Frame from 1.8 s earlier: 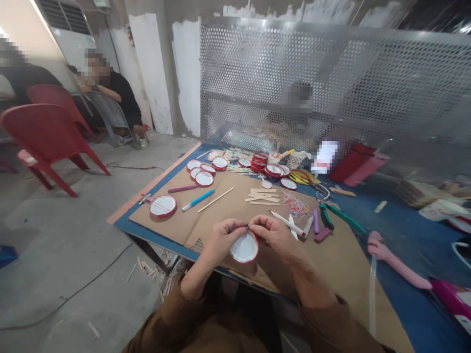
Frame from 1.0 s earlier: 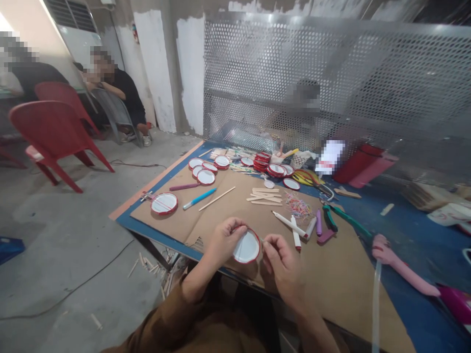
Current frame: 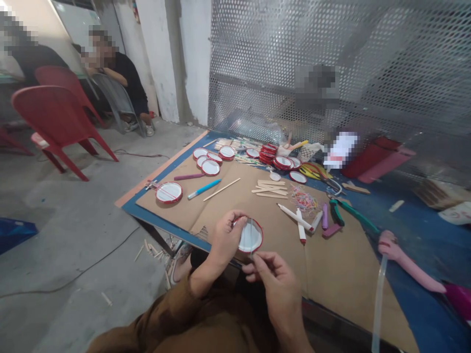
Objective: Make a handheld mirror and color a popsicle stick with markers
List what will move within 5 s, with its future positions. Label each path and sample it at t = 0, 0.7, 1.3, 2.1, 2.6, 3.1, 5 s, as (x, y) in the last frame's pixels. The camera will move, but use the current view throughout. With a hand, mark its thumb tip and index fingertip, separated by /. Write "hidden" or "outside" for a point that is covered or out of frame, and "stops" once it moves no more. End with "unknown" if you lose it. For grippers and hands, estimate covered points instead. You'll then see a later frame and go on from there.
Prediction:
red-rimmed white jar lid: (249, 235) (255, 239) (254, 241) (252, 248) (251, 249) (260, 239) (254, 239)
thin pinkish rubber band: (251, 238) hidden hidden (255, 249) (254, 250) (261, 238) hidden
left hand: (246, 218)/(247, 219) (259, 235)/(257, 223) (252, 232)/(257, 230) (250, 234)/(255, 234) (251, 237)/(251, 235) (251, 221)/(249, 222) (258, 224)/(257, 229)
right hand: (253, 252)/(253, 258) (265, 240)/(263, 241) (262, 243)/(261, 246) (262, 244)/(258, 246) (259, 243)/(256, 246) (270, 238)/(269, 244) (325, 212)/(317, 213)

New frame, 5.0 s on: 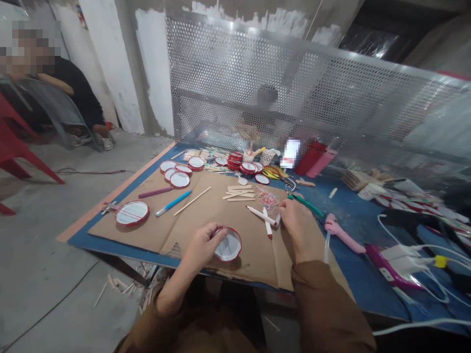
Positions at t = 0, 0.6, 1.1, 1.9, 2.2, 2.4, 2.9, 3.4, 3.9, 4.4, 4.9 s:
red-rimmed white jar lid: (227, 244) (226, 245) (227, 248) (227, 249) (227, 250) (227, 249) (229, 251) (229, 232) (233, 239) (232, 243) (231, 245)
thin yellow rubber band: hidden hidden (263, 211) (279, 204) (282, 205) (280, 205) (280, 205) (275, 206) (275, 205) (238, 226) (241, 229)
left hand: (229, 229)/(230, 234) (226, 226)/(229, 233) (227, 230)/(231, 236) (228, 231)/(232, 236) (227, 231)/(231, 237) (227, 232)/(231, 238) (233, 232)/(233, 241) (230, 216)/(229, 223) (235, 223)/(234, 230) (237, 226)/(240, 225) (234, 228)/(236, 232)
right hand: (284, 207)/(279, 209) (282, 203)/(277, 205) (265, 209)/(266, 209) (280, 204)/(278, 204) (283, 203)/(281, 203) (281, 203)/(279, 203) (279, 206)/(278, 206) (274, 203)/(275, 205) (274, 200)/(274, 206) (240, 222)/(239, 229) (246, 220)/(243, 226)

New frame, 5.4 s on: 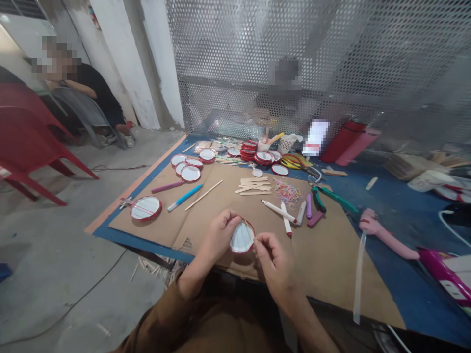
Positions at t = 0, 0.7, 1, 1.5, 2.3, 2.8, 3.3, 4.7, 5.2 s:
red-rimmed white jar lid: (241, 236) (238, 232) (238, 232) (238, 232) (242, 237) (251, 229) (249, 232) (252, 238) (249, 240)
thin yellow rubber band: (248, 231) (244, 232) (245, 231) (244, 230) (248, 234) (259, 230) (258, 233) (260, 239) (257, 242)
left hand: (240, 217)/(241, 222) (233, 214)/(235, 217) (232, 214)/(235, 218) (232, 215)/(234, 217) (240, 221)/(244, 223) (240, 216)/(240, 216) (240, 218)/(244, 220) (246, 231)/(245, 221) (245, 227)/(245, 229)
right hand: (256, 240)/(252, 247) (249, 239)/(249, 246) (255, 238)/(255, 244) (256, 236)/(256, 242) (253, 235)/(250, 234) (262, 231)/(261, 233) (259, 236)/(257, 222) (263, 241)/(260, 227) (262, 245)/(256, 230)

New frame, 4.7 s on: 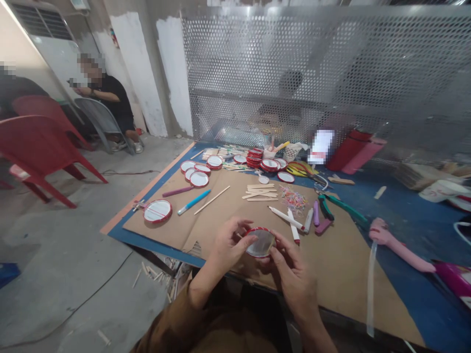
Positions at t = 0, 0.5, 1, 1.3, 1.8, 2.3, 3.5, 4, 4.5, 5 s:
red-rimmed white jar lid: (260, 243) (257, 245) (254, 248) (253, 249) (254, 249) (253, 252) (251, 267) (248, 264) (255, 248) (260, 231)
thin yellow rubber band: (269, 244) (266, 247) (262, 248) (261, 248) (261, 249) (260, 250) (257, 270) (253, 268) (262, 250) (266, 231)
left hand: (254, 235)/(253, 226) (253, 232)/(254, 234) (251, 235)/(254, 237) (247, 237)/(252, 238) (252, 237)/(258, 238) (252, 239)/(256, 242) (250, 246)/(252, 250) (250, 246)/(251, 252) (244, 221)/(245, 220) (254, 224)/(249, 227)
right hand: (271, 247)/(268, 233) (270, 250)/(264, 235) (268, 253)/(262, 237) (267, 253)/(260, 237) (266, 254)/(260, 237) (265, 253)/(258, 237) (263, 261)/(253, 251) (256, 252)/(254, 253) (264, 244)/(262, 234) (270, 219)/(269, 218)

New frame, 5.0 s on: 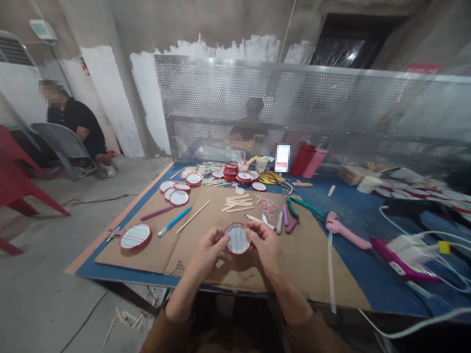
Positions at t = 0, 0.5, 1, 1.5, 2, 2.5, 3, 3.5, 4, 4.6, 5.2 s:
red-rimmed white jar lid: (237, 238) (235, 235) (233, 233) (234, 237) (201, 229) stops
wooden popsicle stick: hidden hidden hidden hidden hidden hidden hidden hidden (226, 249) (231, 248) (234, 243)
white marker with red end: (261, 222) (261, 222) (261, 222) (261, 222) (261, 222) (261, 222) (261, 222) (261, 222) (261, 222) (262, 219) (265, 246)
left hand: (231, 233)/(228, 237) (230, 234)/(226, 236) (230, 232)/(226, 235) (218, 231)/(212, 228) (240, 257)/(239, 269) (237, 248)/(238, 255) (225, 240)/(231, 245) (228, 239)/(230, 242) (229, 236)/(234, 235) (237, 238)/(233, 246) (238, 243)/(238, 254)
right hand: (245, 226)/(246, 226) (271, 262)/(265, 261) (278, 268)/(272, 266) (229, 244)/(228, 220) (216, 211)/(213, 209) (240, 204)/(242, 204) (236, 211)/(237, 205) (239, 209)/(240, 202) (224, 258)/(227, 254) (261, 218)/(259, 217) (251, 243)/(251, 234)

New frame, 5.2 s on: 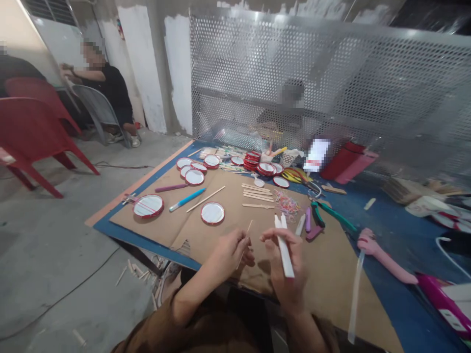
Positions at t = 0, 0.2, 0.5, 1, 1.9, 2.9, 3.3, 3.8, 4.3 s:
white marker with red end: (284, 249) (279, 252) (285, 260) (287, 264) (283, 266) (280, 264) stops
left hand: (251, 237)/(248, 248) (247, 236)/(248, 247) (244, 233)/(247, 246) (244, 234)/(249, 241) (250, 246)/(251, 259) stops
right hand: (266, 241)/(269, 232) (266, 247)/(262, 236) (274, 245)/(271, 236) (270, 248)/(272, 242) (271, 243)/(269, 243) (267, 246)/(268, 242) (268, 244)/(267, 241) (270, 243)/(269, 242) (265, 244)/(265, 240)

